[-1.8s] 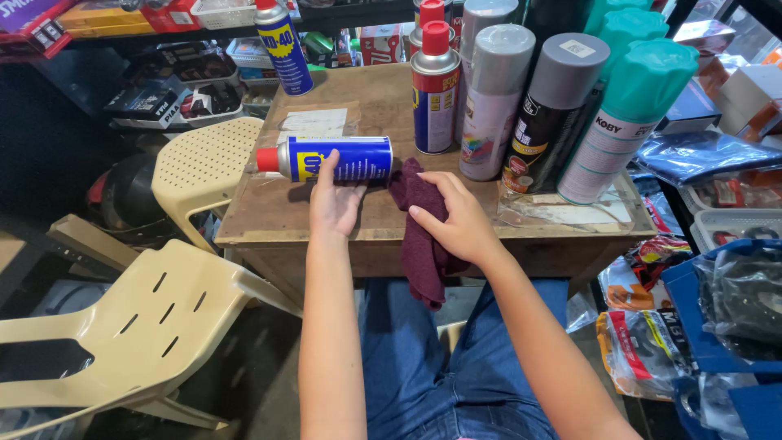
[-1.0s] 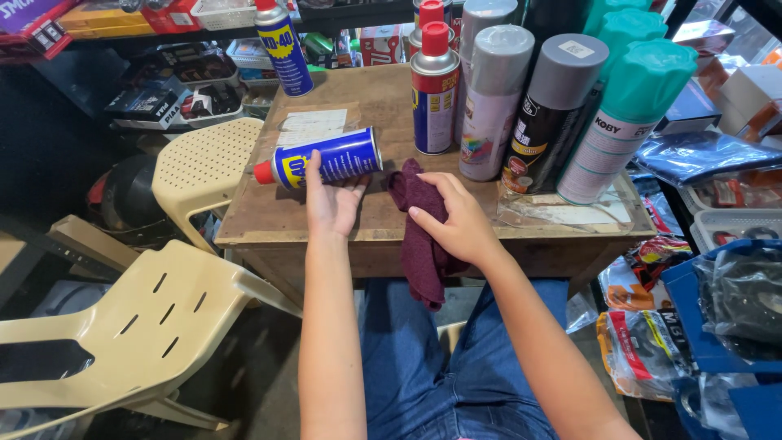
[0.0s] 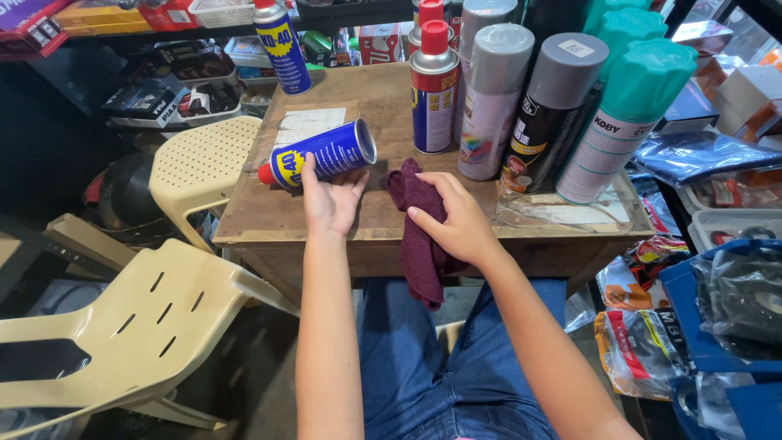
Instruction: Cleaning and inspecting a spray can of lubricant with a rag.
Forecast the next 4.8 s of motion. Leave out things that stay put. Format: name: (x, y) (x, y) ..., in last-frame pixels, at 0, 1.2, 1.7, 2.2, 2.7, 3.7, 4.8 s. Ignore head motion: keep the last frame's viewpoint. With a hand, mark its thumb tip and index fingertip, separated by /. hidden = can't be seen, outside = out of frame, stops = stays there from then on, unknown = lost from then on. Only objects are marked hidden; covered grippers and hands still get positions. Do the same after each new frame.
left hand: (304, 148)/(335, 159) (335, 146)/(341, 153) (321, 144)/(334, 151) (305, 144)/(331, 155) (300, 146)/(330, 158) (304, 143)/(334, 156) (322, 146)/(332, 153)

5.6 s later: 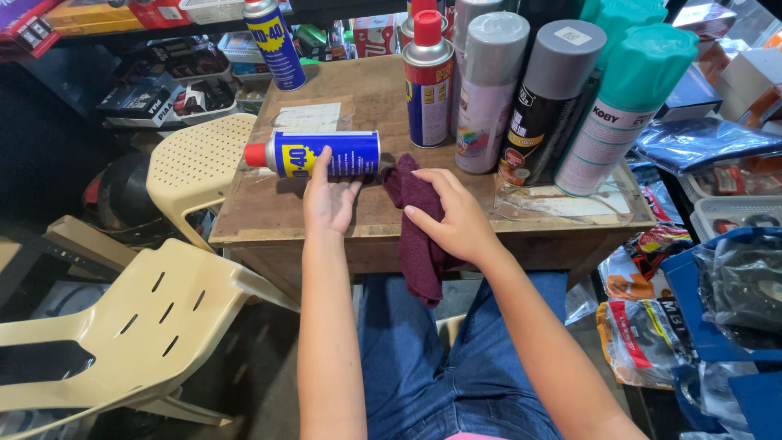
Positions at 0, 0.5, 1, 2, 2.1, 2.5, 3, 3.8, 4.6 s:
left hand: (327, 141)/(328, 151) (329, 142)/(326, 155) (328, 143)/(327, 154) (315, 141)/(328, 148) (313, 141)/(327, 148) (305, 140)/(327, 151) (298, 141)/(328, 152) stops

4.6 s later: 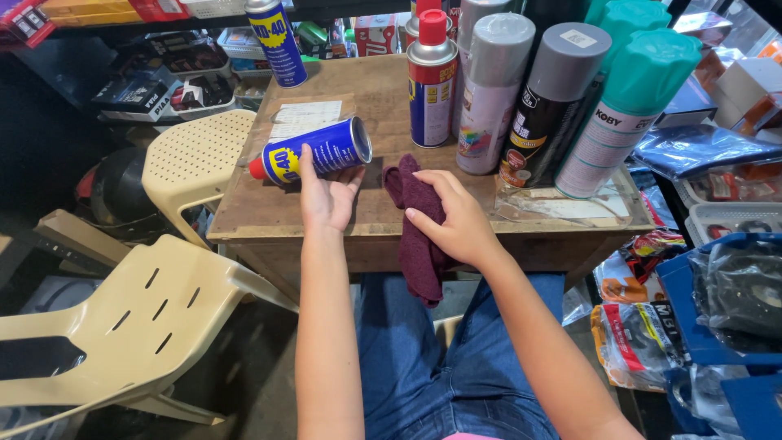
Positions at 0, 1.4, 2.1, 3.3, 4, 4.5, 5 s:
blue and yellow lubricant spray can with red cap: (315, 152) (317, 154) (314, 152) (323, 152) (316, 150) (358, 141) (379, 151)
maroon rag: (419, 231) (419, 231) (419, 231) (419, 231) (419, 231) (423, 237) (439, 228)
left hand: (297, 138)/(330, 153) (315, 138)/(327, 150) (299, 139)/(329, 153) (328, 138)/(330, 150) (302, 136)/(333, 151) (375, 152)/(345, 138) (388, 163)/(367, 139)
right hand: (408, 211)/(413, 176) (408, 214)/(413, 178) (409, 214)/(413, 178) (409, 215)/(414, 178) (409, 214)/(414, 179) (410, 215)/(414, 179) (441, 186)/(453, 172)

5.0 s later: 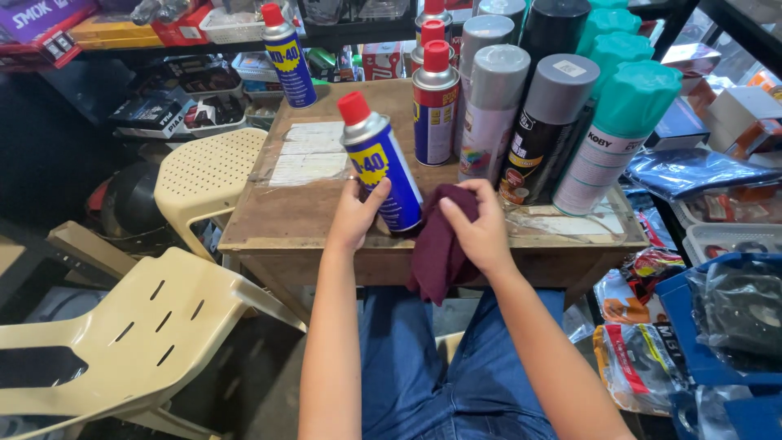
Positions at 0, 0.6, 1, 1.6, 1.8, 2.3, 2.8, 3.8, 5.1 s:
blue and yellow lubricant spray can with red cap: (382, 169) (404, 186) hidden hidden hidden hidden hidden (406, 196) (416, 231)
maroon rag: (440, 242) (522, 200) (402, 218) (403, 204) (406, 207) (409, 205) (395, 192) (453, 149) (373, 201)
left hand: (391, 179)/(372, 157) (426, 226)/(407, 179) (446, 241)/(428, 208) (423, 263)/(408, 238) (413, 264)/(399, 240) (408, 271)/(393, 249) (452, 243)/(429, 218) (444, 243)/(413, 218) (443, 244)/(418, 226)
right hand: (442, 202)/(453, 189) (577, 189)/(580, 155) (354, 139)/(387, 132) (351, 125)/(393, 134) (355, 126)/(379, 144) (368, 176)/(396, 119) (384, 154)/(418, 165) (457, 131)/(508, 91) (350, 123)/(370, 143)

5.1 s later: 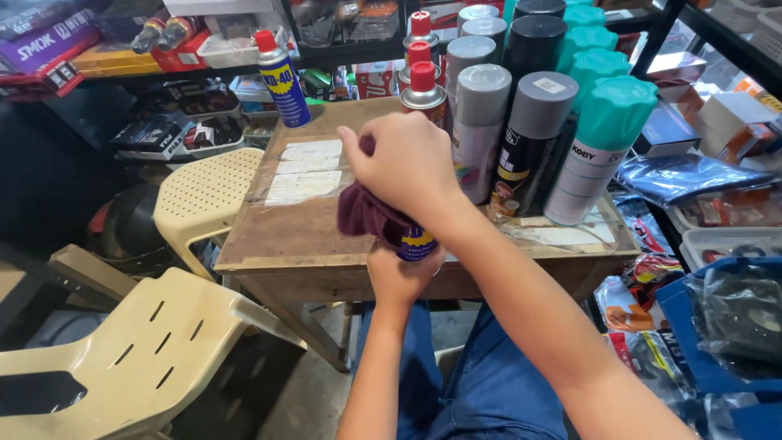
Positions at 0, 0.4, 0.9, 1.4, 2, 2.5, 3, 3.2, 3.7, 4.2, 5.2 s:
blue and yellow lubricant spray can with red cap: (413, 238) (409, 239) (411, 237) (410, 239) (400, 209) (403, 208) (399, 217) (401, 219) (395, 197) (390, 162) (400, 218)
maroon rag: (370, 210) (373, 213) (376, 197) (367, 207) (378, 161) (386, 162) (420, 161) (428, 172) (429, 194) (410, 181) (435, 172)
left hand: (440, 250)/(415, 234) (445, 246)/(417, 234) (440, 248)/(415, 237) (444, 250)/(405, 241) (432, 242)/(405, 229) (424, 243)/(401, 218) (422, 232)/(397, 220) (430, 232)/(399, 220) (425, 229)/(401, 220) (432, 236)/(406, 226) (435, 256)/(404, 217)
right hand: (345, 136)/(365, 155) (355, 116)/(366, 156) (392, 113)/(384, 138) (393, 215)/(389, 163) (369, 193)/(406, 149) (373, 197)/(424, 172) (388, 197)/(430, 199) (406, 193)/(437, 212) (410, 200)/(419, 232) (388, 195)/(401, 222) (405, 187)/(441, 190)

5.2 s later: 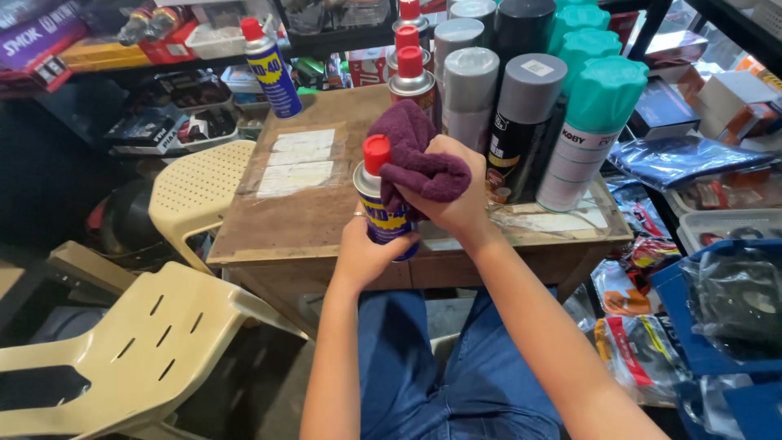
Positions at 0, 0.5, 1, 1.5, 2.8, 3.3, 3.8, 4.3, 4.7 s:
blue and yellow lubricant spray can with red cap: (386, 203) (379, 196) (379, 197) (383, 196) (407, 209) (387, 185) (382, 184) (350, 168) (365, 164)
maroon rag: (415, 156) (415, 160) (406, 150) (408, 158) (428, 146) (431, 173) (423, 188) (402, 192) (413, 189)
left hand: (421, 240)/(391, 202) (427, 223)/(355, 182) (419, 227)/(374, 171) (371, 198)/(386, 177) (382, 175)/(398, 172) (350, 184)/(383, 196) (351, 183)/(380, 186) (324, 161)/(353, 154) (338, 160)/(360, 159)
right hand: (386, 172)/(422, 174) (385, 170)/(424, 187) (380, 166)/(415, 173) (378, 172)/(415, 187) (416, 149)/(417, 139) (400, 217)/(407, 195) (385, 239)/(388, 194) (385, 251)/(398, 195) (397, 228)/(405, 196)

